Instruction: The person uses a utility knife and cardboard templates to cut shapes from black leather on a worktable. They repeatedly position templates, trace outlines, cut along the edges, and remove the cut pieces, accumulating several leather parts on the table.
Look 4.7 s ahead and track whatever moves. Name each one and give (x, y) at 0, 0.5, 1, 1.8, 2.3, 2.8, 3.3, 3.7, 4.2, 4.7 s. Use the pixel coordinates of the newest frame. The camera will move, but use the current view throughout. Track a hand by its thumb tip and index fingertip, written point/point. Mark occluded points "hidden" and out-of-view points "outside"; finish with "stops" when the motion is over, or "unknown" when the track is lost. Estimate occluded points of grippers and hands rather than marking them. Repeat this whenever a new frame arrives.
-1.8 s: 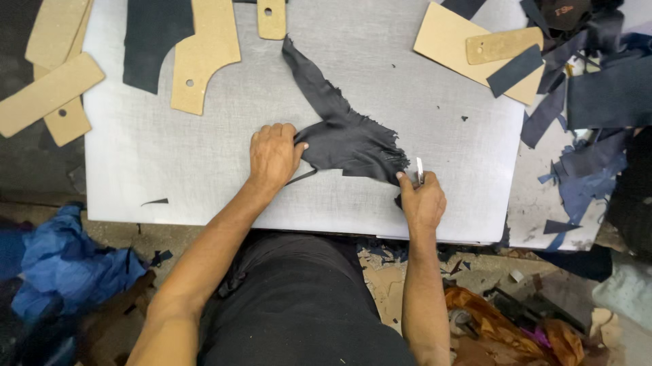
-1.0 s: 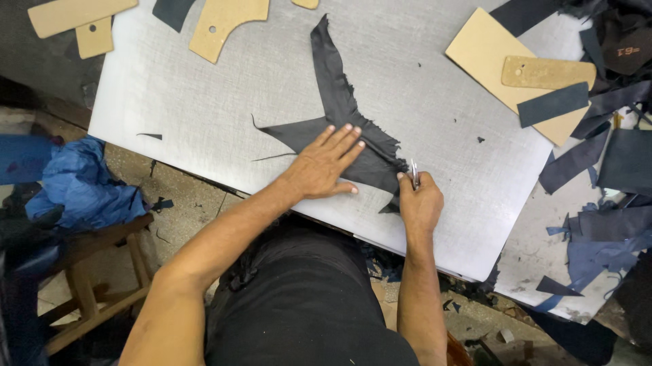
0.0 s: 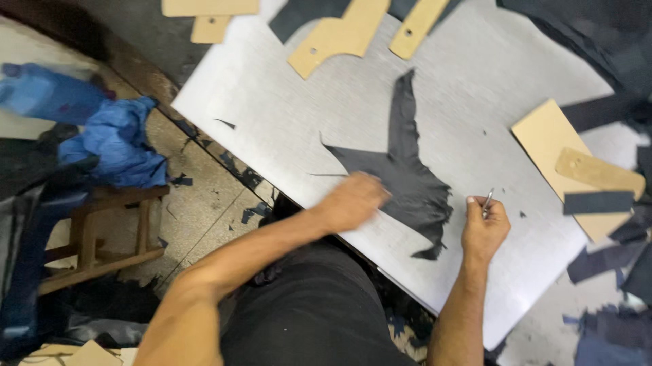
metal utility knife: (488, 203) (355, 209) (366, 231) (402, 274) (415, 207) (388, 183) (424, 233) (400, 262) (345, 192) (406, 235)
plain rectangular cardboard template: (210, 5) (210, 5) (210, 5) (395, 196) (386, 191) (383, 188) (385, 192) (386, 195) (393, 205) (390, 202)
left hand: (377, 208)/(389, 192) (317, 207)/(315, 207) (223, 48)/(228, 40) (368, 211)/(390, 192) (362, 240)/(378, 197) (361, 235)/(376, 196) (388, 239)/(416, 218) (389, 209)/(400, 209) (394, 201)/(395, 204) (385, 194)/(395, 202)
right hand: (470, 199)/(473, 202) (357, 216)/(364, 198) (357, 226)/(360, 217) (399, 259)/(406, 256) (419, 225)/(421, 205) (397, 206)/(394, 181) (418, 245)/(429, 233) (391, 272)/(404, 262) (337, 198)/(348, 185) (394, 230)/(387, 208)

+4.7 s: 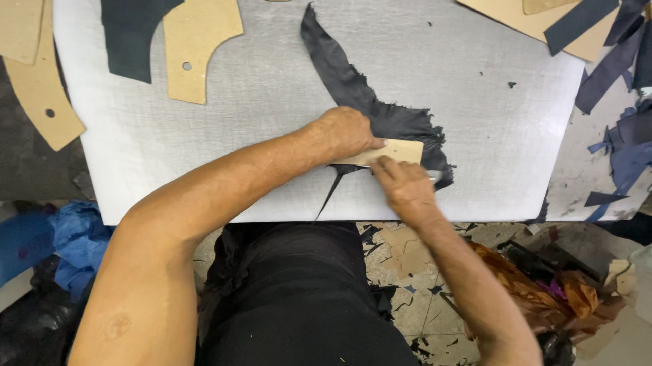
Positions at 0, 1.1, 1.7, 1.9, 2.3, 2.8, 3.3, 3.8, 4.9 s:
metal utility knife: (407, 173) (376, 166) (594, 89) (521, 109) (475, 166) (462, 68) (429, 159) (429, 161) (448, 91)
branching black leather scrap: (375, 114) (363, 111) (365, 115) (365, 114) (406, 170) (405, 101) (427, 89) stops
plain rectangular cardboard template: (375, 153) (198, 102) stops
long yellow template with hole and writing: outside outside outside outside outside outside outside (369, 107) (360, 107)
rectangular black leather strip: hidden (344, 148) (548, 79) (612, 77) stops
left hand: (365, 146)/(378, 145) (311, 27)/(280, 5) (314, 25)/(294, 17) (312, 30)/(296, 24) (345, 153)/(347, 143) (327, 114)/(321, 117) outside (330, 138)/(348, 114) (391, 168)/(369, 119)
right hand: (394, 175)/(375, 160) (377, 159)/(384, 155) (578, 99)/(595, 94) (500, 110)/(519, 102) (464, 176)/(471, 173) (465, 63)/(476, 56) (431, 151)/(434, 151) (431, 150)/(436, 151) (455, 101)/(439, 85)

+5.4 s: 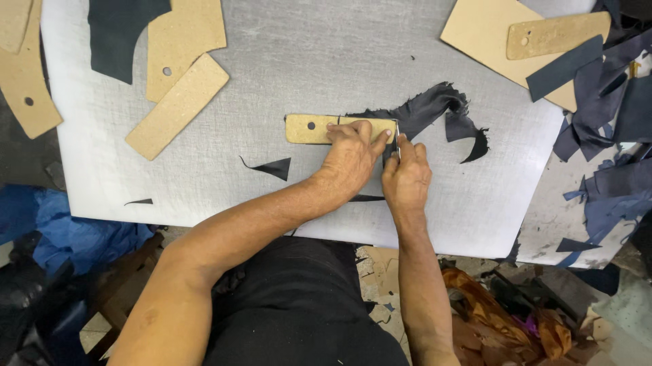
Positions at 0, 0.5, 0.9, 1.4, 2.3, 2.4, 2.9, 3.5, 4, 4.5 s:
metal utility knife: (397, 142) (348, 154) (391, 151) (361, 170) (376, 161) (394, 155) (404, 169) stops
long yellow template with hole and writing: (340, 129) (349, 131) (349, 132) (247, 64) (262, 62) stops
rectangular black leather strip: (591, 132) (591, 132) (591, 132) (591, 132) (591, 132) (591, 132) (586, 139) (522, 104) (398, 11) (396, 23)
narrow black leather strip: hidden hidden hidden (352, 131) (352, 131) (348, 130) (384, 126) (482, 92) outside (388, 1)
left hand: (353, 163)/(381, 130) (354, 128)/(371, 126) (352, 133)/(367, 130) (278, 94)/(282, 75) (324, 134)/(312, 120) (321, 137)/(312, 127) (394, 141)/(405, 127) (476, 94)/(488, 83) (366, 18)/outside (236, 87)/(237, 79)
right hand: (396, 159)/(402, 139) (362, 167)/(345, 152) (390, 155)/(369, 141) (360, 182)/(360, 161) (376, 180)/(376, 160) (406, 178)/(412, 161) (535, 137)/(555, 133) (491, 108)/(498, 86) outside (466, 92)/(479, 83)

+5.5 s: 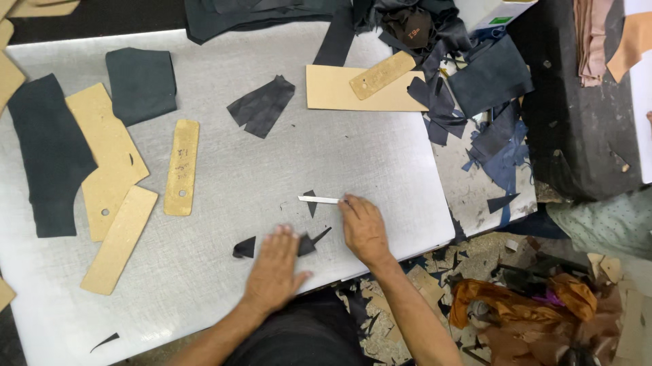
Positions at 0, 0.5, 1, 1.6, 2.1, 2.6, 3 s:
metal utility knife: (324, 200) (437, 139) (443, 141) stops
large ragged black leather scrap: hidden (451, 44) (466, 27) (543, 63) (365, 211) (235, 339) (215, 279)
triangular leather offcut: (246, 248) (227, 256) (234, 253) (241, 249) (241, 249) (241, 249) hidden
left hand: (309, 272)/(292, 234) (276, 254)/(269, 222) unknown
right hand: (349, 219)/(346, 206) (435, 145)/(437, 135) (480, 25)/(484, 26) (559, 81)/(569, 75) (366, 274)/(357, 265) (288, 356)/(275, 354) (302, 234)/(295, 207)

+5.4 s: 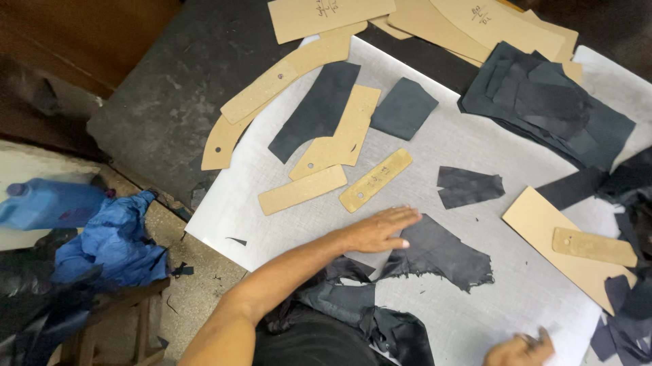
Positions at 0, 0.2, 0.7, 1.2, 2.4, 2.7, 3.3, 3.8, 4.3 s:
metal utility knife: (537, 340) (503, 324) (497, 327) (570, 242) (446, 333) (437, 324) (506, 293) (436, 222) (499, 291)
long yellow template with hole and writing: (375, 180) (375, 180) (375, 180) (375, 180) (377, 211) (382, 284) (433, 238) (425, 235) (425, 243)
short tan template with hole: (594, 247) (594, 247) (594, 247) (602, 243) (535, 285) stops
left hand: (409, 245)/(422, 213) (383, 192)/(391, 175) (363, 42)/(344, 10) (369, 71)/(365, 47) (376, 231)/(379, 225) (354, 261)/(357, 256) (423, 296)/(433, 253) (421, 305)/(426, 257) (420, 302)/(427, 258)
right hand: (527, 322)/(535, 323) (501, 320)/(503, 323) (493, 321)/(497, 324) (552, 235)/(583, 231) (427, 325)/(433, 317) (410, 315)/(411, 310) (502, 309)/(511, 293) (432, 237)/(431, 222) (504, 300)/(503, 291)

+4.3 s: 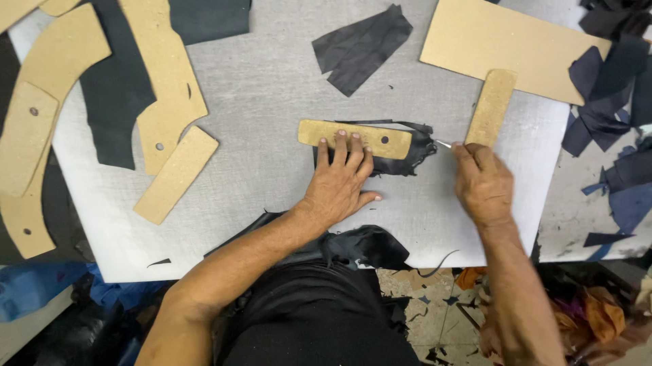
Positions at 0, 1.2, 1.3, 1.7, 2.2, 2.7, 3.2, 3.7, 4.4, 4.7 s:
metal utility knife: (451, 146) (352, 154) (350, 153) (358, 153) (432, 167) (340, 144) (339, 142) (338, 143) (400, 157) (408, 159)
long yellow template with hole and writing: (354, 139) (369, 141) (369, 141) (366, 138) (357, 122) (225, 60) stops
black leather piece with frayed edge: (379, 158) (379, 158) (379, 158) (379, 158) (379, 158) (379, 158) (379, 158) (379, 158) (379, 158) (338, 157)
left hand: (379, 199)/(367, 150) (369, 135)/(389, 136) (371, 136)/(386, 137) (369, 141)/(382, 138) (326, 138)/(350, 115) (327, 127)/(324, 117) (332, 123)/(330, 111) stops
right hand: (461, 151)/(457, 142) (362, 167)/(347, 150) (363, 166)/(347, 149) (379, 169)/(360, 149) (439, 177)/(435, 164) (338, 162)/(343, 146) (336, 155)/(342, 138) (334, 157)/(339, 142) (390, 169)/(400, 159) (399, 157)/(411, 159)

